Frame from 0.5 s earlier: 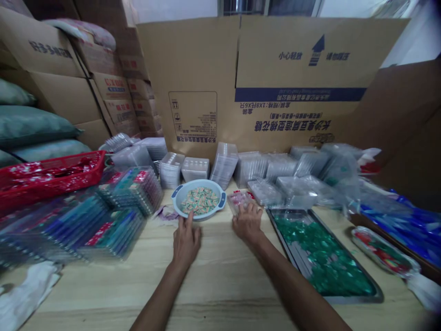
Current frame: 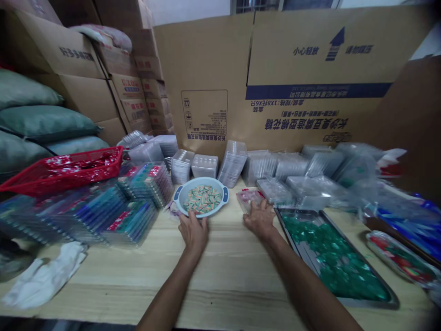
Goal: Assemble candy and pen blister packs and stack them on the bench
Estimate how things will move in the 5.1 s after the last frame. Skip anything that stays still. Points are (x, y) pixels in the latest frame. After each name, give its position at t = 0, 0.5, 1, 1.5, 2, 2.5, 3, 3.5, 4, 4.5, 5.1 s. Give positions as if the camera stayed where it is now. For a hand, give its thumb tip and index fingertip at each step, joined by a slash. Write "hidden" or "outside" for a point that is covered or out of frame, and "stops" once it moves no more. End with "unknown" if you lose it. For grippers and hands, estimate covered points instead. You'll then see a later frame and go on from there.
clear blister tray: hidden hidden hidden hidden hidden hidden (203, 247) (221, 247) stops
clear blister tray: hidden hidden hidden hidden hidden hidden hidden hidden hidden (176, 243) (192, 250)
clear blister tray: (251, 200) (244, 212) (228, 228) (234, 228) (270, 210) (243, 227) (267, 213) (243, 224) (244, 224) (271, 209) (246, 216)
left hand: (203, 217)/(196, 214) (222, 223)/(218, 221) (224, 232)/(223, 232) (222, 228)/(220, 237) (226, 239)/(220, 239) (238, 224)/(235, 224) (192, 235)/(184, 239) (220, 236)/(218, 233) (245, 228)/(242, 233) (167, 242)/(159, 243) (228, 274)/(224, 256)
right hand: (246, 216)/(253, 204) (256, 222)/(245, 211) (232, 249)/(233, 221) (245, 237)/(238, 226) (271, 231)/(272, 205) (249, 258)/(242, 221) (283, 229)/(268, 208) (251, 256)/(245, 220) (247, 250)/(245, 219) (290, 226)/(272, 205) (247, 231)/(249, 211)

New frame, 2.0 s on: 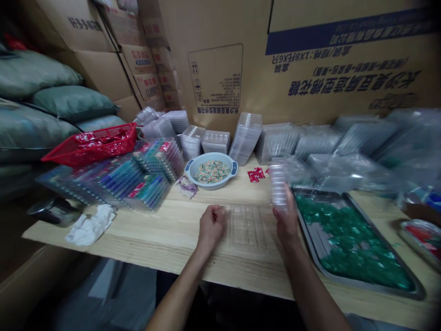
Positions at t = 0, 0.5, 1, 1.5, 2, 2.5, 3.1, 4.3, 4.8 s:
clear blister tray: hidden hidden (204, 215) (222, 217) (218, 215) (218, 215) (222, 216) (231, 225) (231, 225)
clear blister tray: hidden hidden hidden hidden hidden (182, 210) (200, 218) (214, 221) (214, 221)
clear blister tray: (279, 186) (245, 200) (275, 189) (247, 198) (247, 198) (280, 185) (252, 192) (226, 223) (256, 178)
left hand: (230, 211)/(225, 211) (239, 197)/(238, 197) (194, 204)/(188, 207) (222, 207)/(221, 205) (248, 202)/(244, 206) (172, 208)/(166, 209) (231, 241)/(229, 226) (223, 234)/(222, 239) (156, 222)/(157, 219)
right hand: (277, 207)/(283, 182) (249, 229)/(247, 195) (292, 206)/(277, 184) (253, 228)/(250, 195) (248, 222)/(250, 194) (300, 203)/(283, 181) (252, 206)/(257, 187) (224, 253)/(234, 220) (259, 189)/(260, 178)

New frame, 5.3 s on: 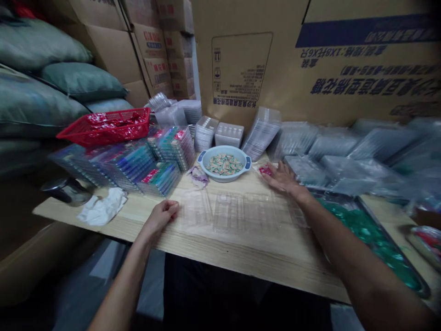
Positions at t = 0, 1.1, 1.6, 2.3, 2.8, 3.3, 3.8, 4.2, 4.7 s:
clear blister tray: (269, 173) (287, 181) (275, 169) (224, 203) (161, 218) (168, 219) (169, 217) stops
red candy packet: (283, 170) (283, 170) (283, 170) (283, 170) (283, 170) (283, 170) (283, 170) (283, 170) (288, 186)
left hand: (181, 204)/(177, 207) (219, 234)/(223, 221) (209, 231)/(213, 220) (221, 211)/(220, 215) (161, 219)/(143, 204) (156, 213)/(155, 208) unknown
right hand: (263, 173)/(268, 163) (275, 192)/(278, 178) (267, 170)/(272, 163) (225, 223)/(233, 193) (224, 245)/(218, 218) (226, 248)/(212, 229) (289, 248)/(276, 225) (282, 195)/(279, 179) (278, 178)/(278, 174)

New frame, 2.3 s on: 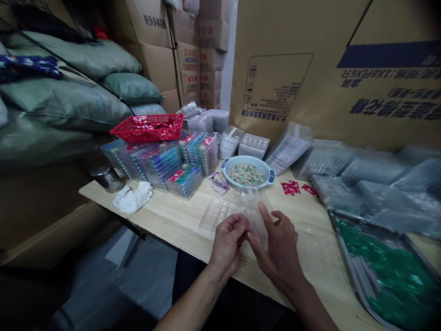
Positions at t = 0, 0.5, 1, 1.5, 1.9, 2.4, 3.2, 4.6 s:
clear blister tray: (252, 211) (186, 215) stops
red candy packet: (310, 190) (310, 190) (310, 190) (310, 190) (310, 190) (316, 207) (330, 248) (314, 245)
red candy packet: (287, 188) (287, 188) (287, 188) (287, 188) (287, 188) (284, 194) (278, 206) (274, 248)
red candy packet: (294, 187) (294, 187) (294, 187) (294, 187) (294, 187) (294, 187) (294, 187) (253, 216)
left hand: (250, 219)/(246, 223) (187, 216)/(171, 199) (179, 210)/(178, 204) unknown
right hand: (249, 231)/(260, 203) (245, 254)/(242, 225) (244, 258)/(232, 236) (317, 273)/(303, 246) (309, 214)/(307, 197) (304, 196)/(304, 192) (334, 249)/(324, 236) (260, 219)/(250, 211)

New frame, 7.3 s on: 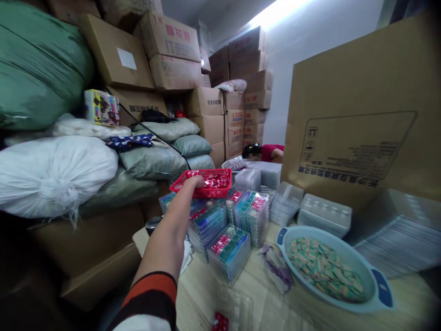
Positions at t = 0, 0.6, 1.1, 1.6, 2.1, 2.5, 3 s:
red candy packet: hidden (200, 179) outside outside outside outside outside
red candy packet: hidden (202, 171) (347, 285) outside (236, 303) outside outside

